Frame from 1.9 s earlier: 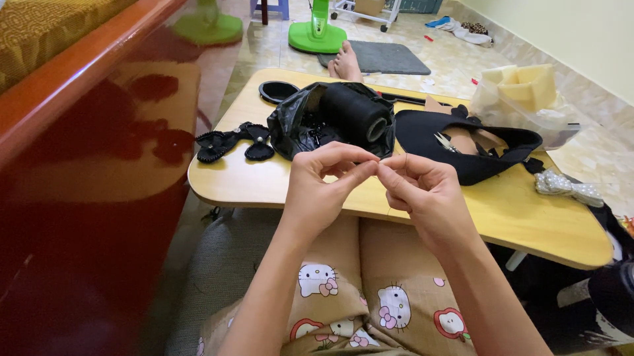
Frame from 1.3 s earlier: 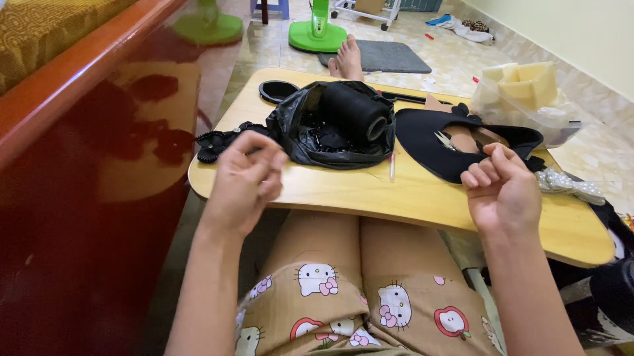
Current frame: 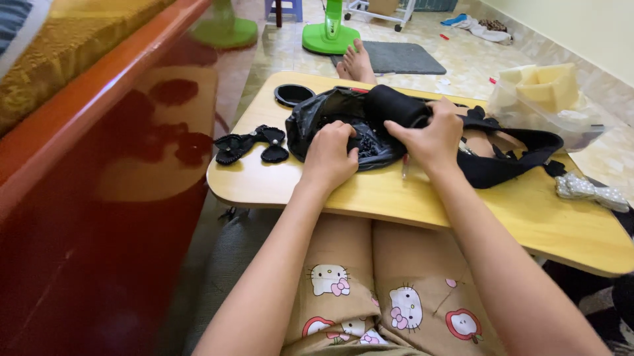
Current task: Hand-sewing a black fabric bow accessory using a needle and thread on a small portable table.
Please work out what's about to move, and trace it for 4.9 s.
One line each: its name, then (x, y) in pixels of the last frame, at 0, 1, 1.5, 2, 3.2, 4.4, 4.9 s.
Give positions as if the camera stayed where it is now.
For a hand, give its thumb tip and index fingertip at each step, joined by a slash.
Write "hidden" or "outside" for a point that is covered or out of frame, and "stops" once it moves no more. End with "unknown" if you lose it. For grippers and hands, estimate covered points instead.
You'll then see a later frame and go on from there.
left hand: (354, 152)/(353, 139) (351, 146)/(356, 128) (347, 138)/(354, 126) (343, 144)/(345, 132) (341, 136)/(342, 127) (362, 154)/(359, 155) (375, 153)/(367, 168)
right hand: (388, 124)/(422, 108) (390, 130)/(430, 107) (391, 131)/(430, 108) (391, 130)/(430, 108) (391, 129)/(428, 109) (396, 136)/(395, 146) (398, 141)/(394, 154)

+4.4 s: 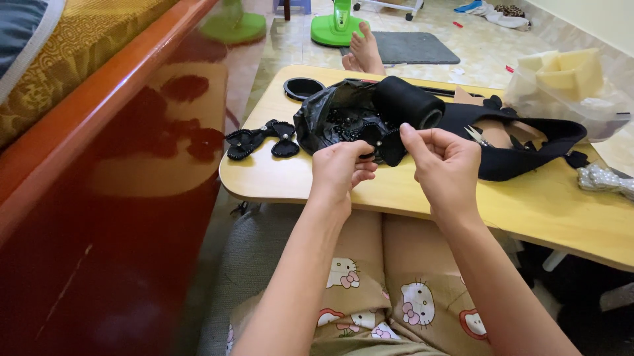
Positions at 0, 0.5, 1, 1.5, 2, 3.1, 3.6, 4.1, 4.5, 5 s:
black beaded bow with pearl: (380, 144) (384, 149) (390, 142) (380, 150) (375, 149) (405, 158) (407, 156) (409, 157) (408, 158) (405, 161)
left hand: (370, 148)/(367, 149) (384, 146)/(375, 163) (372, 132)/(382, 160) (386, 149)/(380, 161) (379, 144)/(375, 159) (382, 179)/(380, 173) (415, 169)/(389, 158) (367, 167)/(354, 152) (316, 158)/(317, 143) (402, 156)/(394, 146)
right hand: (405, 129)/(404, 139) (408, 133)/(403, 148) (413, 126)/(411, 147) (404, 130)/(403, 151) (404, 130)/(398, 146) (418, 155)/(423, 163) (420, 155)/(426, 162) (423, 154)/(428, 160) (420, 156)/(425, 162) (418, 158)/(424, 163)

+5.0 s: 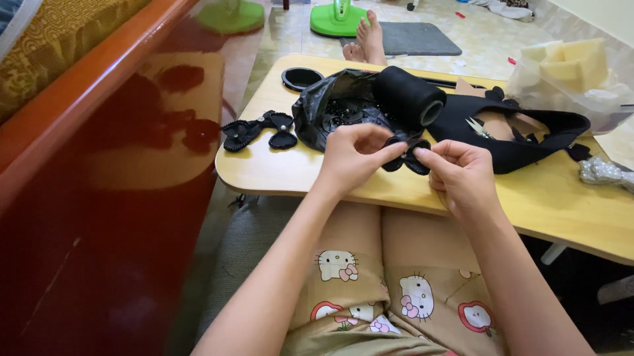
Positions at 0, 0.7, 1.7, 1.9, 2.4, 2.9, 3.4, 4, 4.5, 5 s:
left hand: (402, 151)/(394, 141) (386, 148)/(386, 145) (384, 146)/(383, 147) (386, 145)/(384, 146) (389, 147)/(387, 150) (386, 148)/(385, 151) (387, 147)/(385, 150) (389, 151)/(388, 151) stops

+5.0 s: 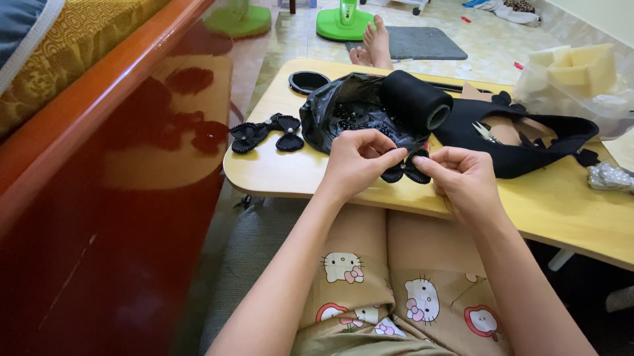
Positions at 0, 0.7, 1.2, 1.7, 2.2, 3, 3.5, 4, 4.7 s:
black beaded bow with pearl: (404, 167) (404, 164) (405, 164) (404, 166) (404, 166) (406, 167) (405, 167) (400, 149) (263, 98)
left hand: (398, 158)/(396, 153) (389, 157)/(391, 150) (390, 157)/(391, 150) (397, 153)/(397, 151) (395, 153)/(396, 152) (403, 159)/(404, 157) (403, 158)/(403, 158) (389, 150)/(386, 147) (262, 108)/(250, 95)
right hand: (417, 162)/(421, 164) (418, 161)/(421, 165) (419, 161)/(422, 164) (417, 162)/(420, 164) (417, 162)/(421, 164) (418, 161)/(421, 163) (418, 162)/(421, 164) (437, 144)/(431, 159) (427, 150)/(425, 163)

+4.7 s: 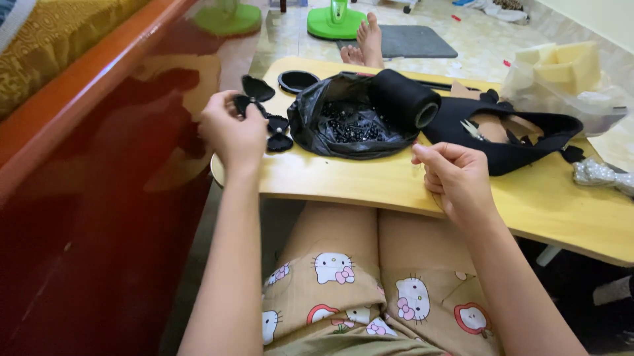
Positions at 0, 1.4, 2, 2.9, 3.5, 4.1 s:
black beaded bow with pearl: (252, 99) (259, 124) stops
left hand: (251, 109)/(238, 96) (259, 121)/(255, 121) (260, 122)/(255, 122) (261, 123)/(256, 124) stops
right hand: (416, 149)/(414, 162) (413, 147)/(410, 142) (435, 144)/(425, 139) (428, 143)/(421, 142) (425, 144)/(418, 148) (414, 149)/(407, 155)

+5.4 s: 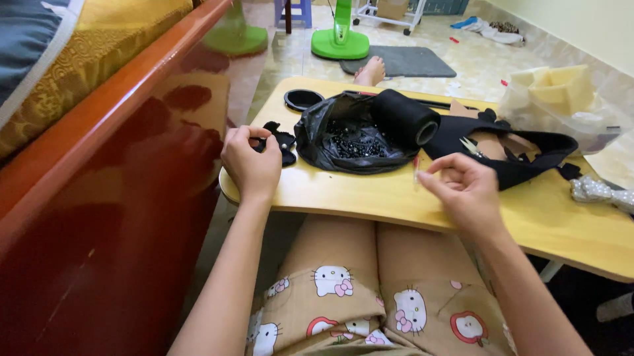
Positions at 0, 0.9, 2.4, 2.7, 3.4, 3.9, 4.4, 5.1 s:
plain black fabric bow cutout: hidden hidden (381, 164) (377, 161) (374, 164) (361, 175) (360, 175) (365, 172)
sewing needle with thread: (417, 174) hidden (397, 157) (394, 158) (393, 159) (378, 168) (376, 168) (382, 165)
left hand: (270, 139)/(267, 139) (398, 137)/(409, 133) (378, 179)/(377, 181) (374, 169)/(358, 168) (332, 169)/(353, 184) (343, 170)/(354, 181) (334, 173)/(348, 183) (343, 173)/(357, 193)
right hand: (421, 178)/(428, 168) (427, 155)/(445, 139) (380, 153)/(379, 167) (376, 155)/(375, 164) (378, 155)/(378, 168) (363, 170)/(368, 180) (364, 170)/(366, 178) (368, 165)/(370, 178)

